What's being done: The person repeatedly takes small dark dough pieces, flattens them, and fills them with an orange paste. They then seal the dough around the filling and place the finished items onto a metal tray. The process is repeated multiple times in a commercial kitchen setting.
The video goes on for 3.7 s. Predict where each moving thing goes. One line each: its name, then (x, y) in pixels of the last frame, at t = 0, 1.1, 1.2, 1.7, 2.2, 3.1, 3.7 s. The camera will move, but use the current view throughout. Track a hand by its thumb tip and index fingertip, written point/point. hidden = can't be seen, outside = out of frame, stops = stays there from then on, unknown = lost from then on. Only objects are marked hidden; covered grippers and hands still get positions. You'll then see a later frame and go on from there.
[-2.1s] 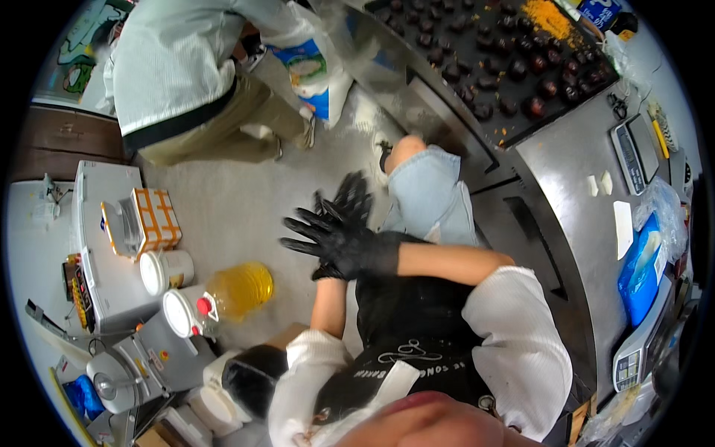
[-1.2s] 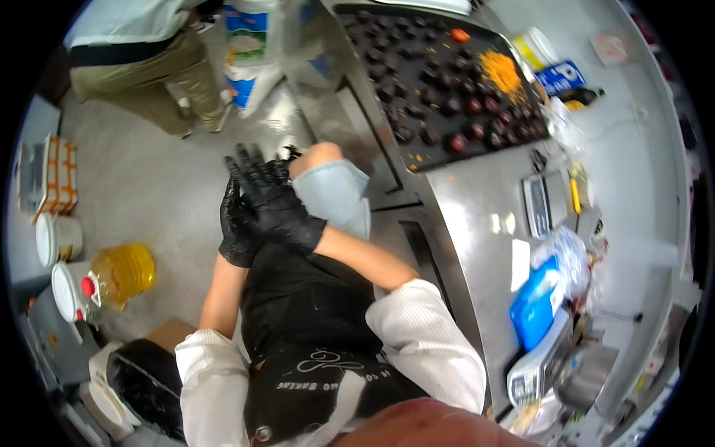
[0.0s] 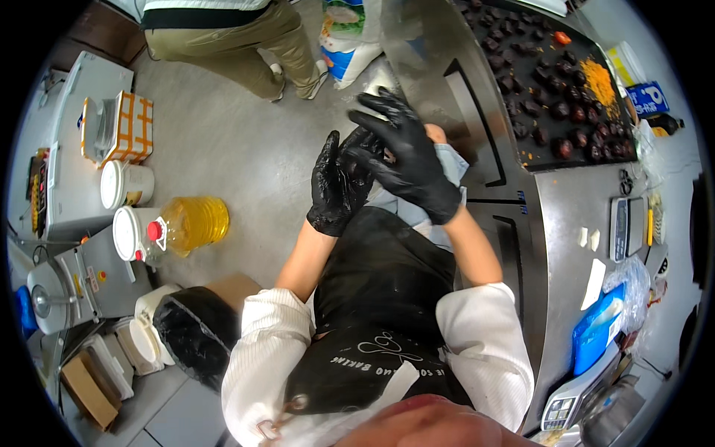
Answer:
dark dough piece: (378, 153) (386, 142) (389, 144) (397, 147) (401, 145) (411, 154) (415, 147)
left hand: (333, 140)/(366, 127) (386, 143)/(383, 128) (386, 148)/(381, 128) (399, 154)/(389, 118) (395, 156)/(391, 128) (405, 161)/(404, 127) (420, 157)/(411, 115)
right hand: (353, 161)/(354, 115) (396, 160)/(399, 134) (398, 158)/(401, 136) (403, 161)/(408, 134) (411, 157)/(412, 136) (419, 156)/(421, 136) (423, 154)/(424, 138)

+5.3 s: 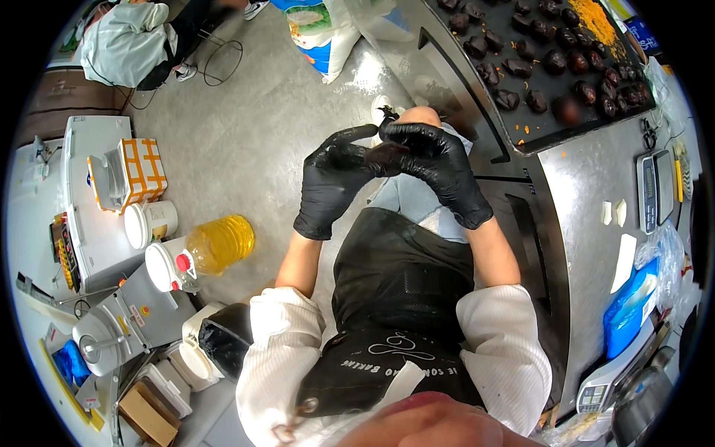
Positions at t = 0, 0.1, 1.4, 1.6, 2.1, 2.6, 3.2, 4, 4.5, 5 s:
dark dough piece: (387, 158) (386, 159) (376, 158) (378, 158) (358, 164) (336, 158) (350, 160) (352, 158) (354, 162) (342, 168)
white plastic dough scraper: (623, 261) (623, 261) (623, 261) (623, 261) (623, 261) (623, 261) (625, 246) (626, 226) (607, 207) (627, 265)
left hand: (382, 165)/(371, 129) (379, 167)/(373, 133) (363, 156)/(353, 127) (364, 164)/(357, 133) (319, 128)/(365, 110) (302, 130)/(333, 106) (330, 132)/(354, 113) (339, 130)/(359, 116) (341, 134)/(359, 121) (326, 142)/(346, 126)
right hand: (398, 153)/(391, 139) (398, 155)/(388, 141) (386, 159)/(379, 148) (386, 160)/(375, 147) (364, 182)/(357, 161) (418, 225)/(416, 181) (619, 238)/(630, 230) (623, 231)/(628, 217) (608, 214)/(612, 197) (625, 264)/(645, 255)

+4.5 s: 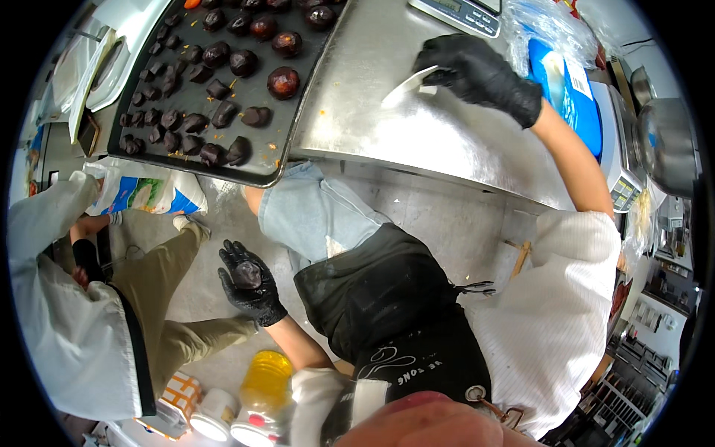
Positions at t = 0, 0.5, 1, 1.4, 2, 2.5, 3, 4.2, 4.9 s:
dark dough piece: (247, 275) (246, 286) (253, 295) (256, 297) (234, 285) (215, 274) (231, 252) (191, 229) (187, 215)
white plastic dough scraper: (408, 86) (506, 84) (490, 122) (490, 122) (490, 122) (490, 122) (490, 122) hidden hidden
small white filling piece: (413, 88) (413, 88) (403, 82) (397, 78) (388, 73) (310, 141) (209, 268) (186, 224) (180, 209)
left hand: (220, 271)/(221, 249) (220, 284)/(219, 260) (218, 298)/(220, 259) (222, 298)/(224, 262) (199, 290)/(201, 252) (177, 278)/(183, 233) (184, 245)/(192, 192) (159, 231)/(165, 202) (156, 214)/(160, 193)
right hand: (433, 79)/(416, 63) (508, 82)/(517, 50) (411, 87)/(399, 78) (409, 63)/(404, 51) (411, 68)/(390, 63) (325, 76)/(309, 53) (234, 240)/(208, 243) outside outside

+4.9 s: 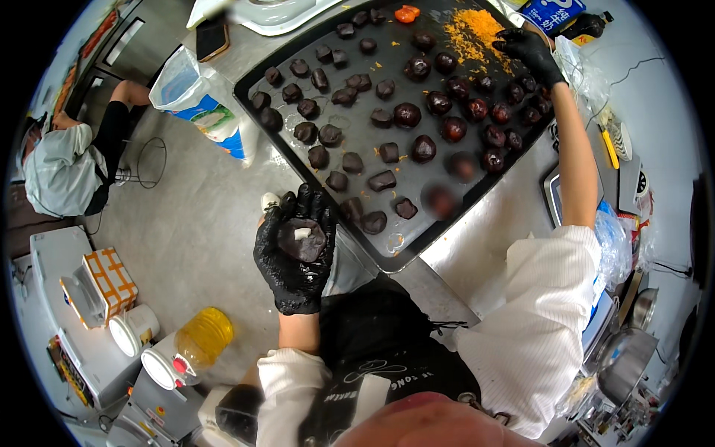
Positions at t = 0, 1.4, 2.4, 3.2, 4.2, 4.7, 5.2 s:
dark dough piece: (302, 239) (217, 312) (219, 291) (232, 273) (245, 255) (250, 268) (226, 304)
pinch of orange shredded filling: (498, 40) (212, 310) (218, 290) (231, 272) (243, 254) (248, 267) (225, 305)
round orange egg yolk: (411, 13) (411, 13) (411, 13) (411, 13) (398, 23) (350, 75) (229, 298)
left hand: (270, 214)/(282, 196) (194, 302)/(193, 278) (200, 278)/(197, 262) (209, 260)/(215, 243) (219, 244)/(229, 218) (221, 260)/(230, 232) (226, 291)/(209, 271)
right hand: (507, 34)/(502, 27) (219, 297)/(206, 301) (369, 78)/(344, 57) (435, 19)/outside (410, 25)/(402, 8) (359, 79)/(355, 50) (238, 306)/(216, 296)

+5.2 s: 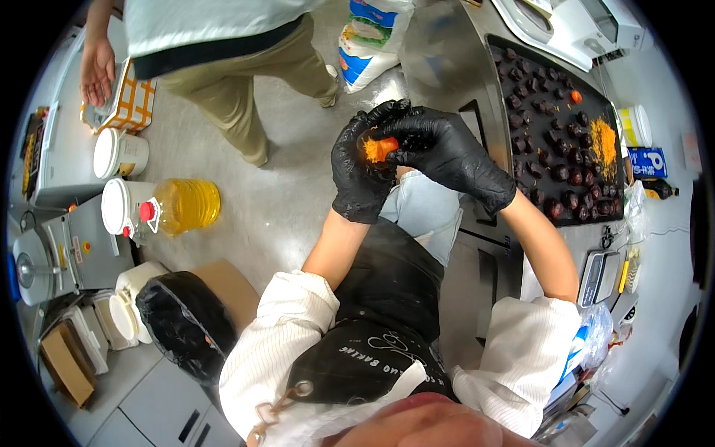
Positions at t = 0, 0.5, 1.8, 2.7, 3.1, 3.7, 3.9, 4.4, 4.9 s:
dark dough piece: (374, 150) (336, 158) (350, 149) (359, 151) (377, 142) (377, 153) (384, 148) (383, 161) (379, 155)
pinch of orange shredded filling: (372, 150) (332, 158) hidden hidden hidden hidden hidden hidden hidden
round orange egg yolk: (387, 146) (343, 156) (343, 153) (352, 156) (377, 145) (371, 155) (381, 150) (375, 164) (374, 156)
left hand: (395, 138)/(396, 109) (352, 137)/(354, 115) (328, 121)/(353, 107) (333, 130)/(366, 135) (351, 131)/(370, 110) (359, 132)/(380, 137) (368, 132)/(380, 111) (369, 125)/(387, 149) (370, 134)/(392, 139)
right hand: (394, 159)/(382, 132) (354, 167)/(342, 138) (366, 166)/(364, 147) (371, 164)/(376, 152) (385, 158)/(392, 143) (383, 161)/(405, 130) (392, 163)/(407, 130) (391, 168)/(405, 133) (381, 163)/(392, 132)

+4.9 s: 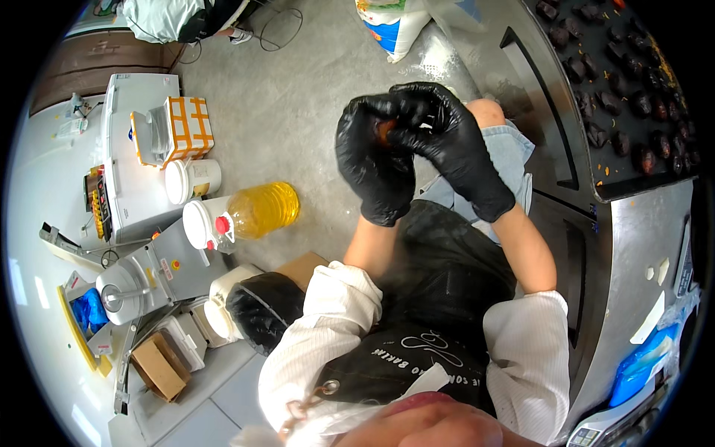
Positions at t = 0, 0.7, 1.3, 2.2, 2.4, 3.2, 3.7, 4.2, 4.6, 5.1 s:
dark dough piece: (383, 131) (370, 135) (369, 133) (370, 129) (396, 127) (384, 128) (405, 138) (431, 153) (401, 150) (407, 162)
round orange egg yolk: (385, 132) (372, 143) (368, 144) (370, 133) (401, 129) (384, 132) (406, 137) (434, 153) (405, 145) hidden
left hand: (351, 111)/(384, 107) (331, 102)/(368, 101) (334, 123)/(364, 98) (359, 112)/(377, 98) (422, 138)/(404, 109) (361, 109)/(387, 111) (369, 117)/(412, 110) (412, 152)/(429, 125) (403, 151)/(395, 120) (382, 133)/(413, 121)
right hand: (393, 138)/(400, 96) (378, 146)/(384, 99) (383, 150)/(382, 99) (399, 151)/(384, 94) (403, 157)/(387, 100) (388, 145)/(384, 95) (408, 161)/(397, 113) (404, 156)/(394, 110) (411, 177)/(395, 122) (419, 186)/(410, 140)

